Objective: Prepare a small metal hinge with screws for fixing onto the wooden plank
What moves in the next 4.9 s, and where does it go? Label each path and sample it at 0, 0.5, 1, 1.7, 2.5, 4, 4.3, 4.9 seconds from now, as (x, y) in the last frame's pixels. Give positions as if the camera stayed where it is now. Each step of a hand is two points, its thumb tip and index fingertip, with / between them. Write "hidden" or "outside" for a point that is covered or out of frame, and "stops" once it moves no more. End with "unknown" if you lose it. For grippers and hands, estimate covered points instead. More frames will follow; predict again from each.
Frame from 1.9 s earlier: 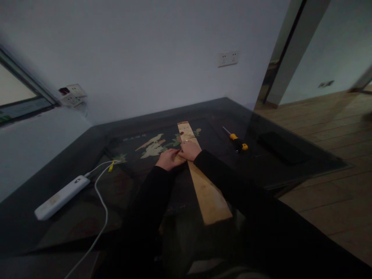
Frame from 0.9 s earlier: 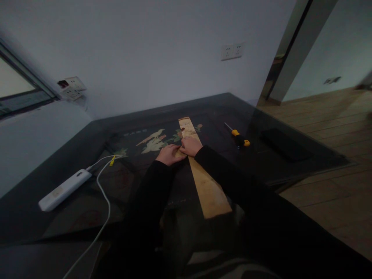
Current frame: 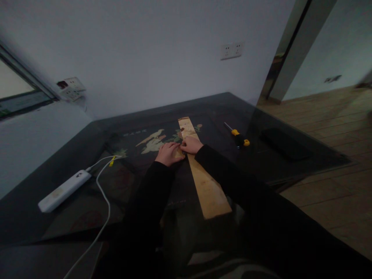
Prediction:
small wooden block: (179, 154) (178, 154) (177, 154) (141, 158) stops
left hand: (183, 158)/(181, 145) (183, 158)/(181, 145) (182, 158)/(178, 148) (146, 158)/(141, 152) (188, 148)/(184, 145) (187, 147)/(185, 147) (187, 146)/(185, 146) (185, 143)/(184, 141)
right hand: (180, 147)/(183, 148) (179, 147)/(184, 149) (178, 146)/(184, 150) (179, 147)/(184, 149) (183, 141)/(184, 146) (186, 148)/(184, 146) (184, 148)/(185, 146) (186, 143)/(186, 140)

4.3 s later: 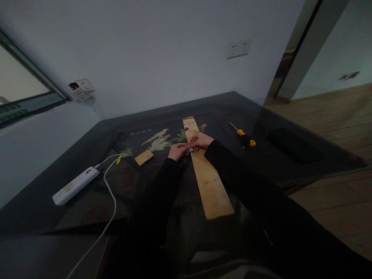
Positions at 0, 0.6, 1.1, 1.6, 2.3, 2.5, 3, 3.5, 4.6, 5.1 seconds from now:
small metal hinge: (190, 150) (190, 145) (199, 154) (199, 156) (201, 157) (201, 157) (200, 157) stops
left hand: (191, 146)/(189, 146) (190, 142)/(189, 141) (200, 152)/(198, 149) (202, 155)/(199, 153) (202, 154)/(199, 152) (203, 154)/(199, 152) (202, 154)/(197, 151) (203, 156)/(198, 154) stops
right hand: (189, 148)/(189, 145) (190, 143)/(190, 140) (200, 150)/(199, 147) (201, 153)/(199, 149) (202, 154)/(199, 150) (202, 154)/(199, 150) (201, 155)/(198, 150) (202, 156)/(198, 152) (199, 156)/(199, 152) (201, 146)/(199, 142)

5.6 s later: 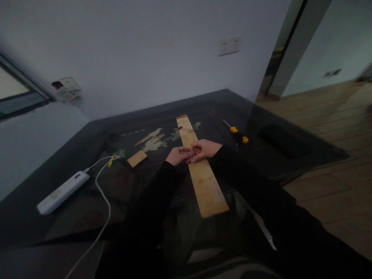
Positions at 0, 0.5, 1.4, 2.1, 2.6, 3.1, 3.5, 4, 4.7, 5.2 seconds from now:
right hand: (192, 162)/(195, 156) (190, 160)/(190, 155) (188, 153)/(191, 153) (186, 152)/(189, 152) (187, 149)/(190, 149) (187, 152)/(191, 151) (187, 152)/(190, 151) (195, 131)/(199, 138) (193, 135)/(199, 142) (190, 149)/(193, 149)

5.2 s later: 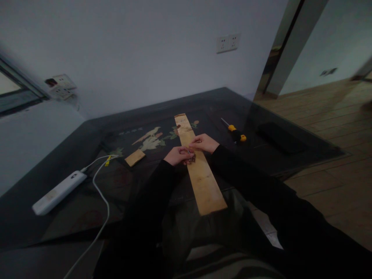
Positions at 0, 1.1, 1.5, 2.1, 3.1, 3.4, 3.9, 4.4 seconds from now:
long wooden plank: (192, 157) (192, 157) (192, 157) (192, 157) (192, 157) (192, 157) (193, 161) (174, 161)
small metal hinge: (191, 158) (191, 159) (176, 149) (128, 174) (126, 173) stops
bunch of small screws: hidden hidden (201, 141) hidden (139, 169) stops
left hand: (196, 155)/(193, 153) (195, 155)/(193, 152) (177, 146)/(173, 145) (130, 172)/(127, 172) (136, 173)/(136, 164) (143, 174)/(146, 163) (190, 187)/(188, 171) (173, 184)/(174, 173)
right hand: (188, 147)/(191, 147) (192, 136)/(193, 138) (193, 132)/(196, 137) (168, 147)/(167, 152) (137, 164)/(140, 160) (173, 153)/(173, 150) (214, 224)/(203, 185) (192, 209)/(182, 180)

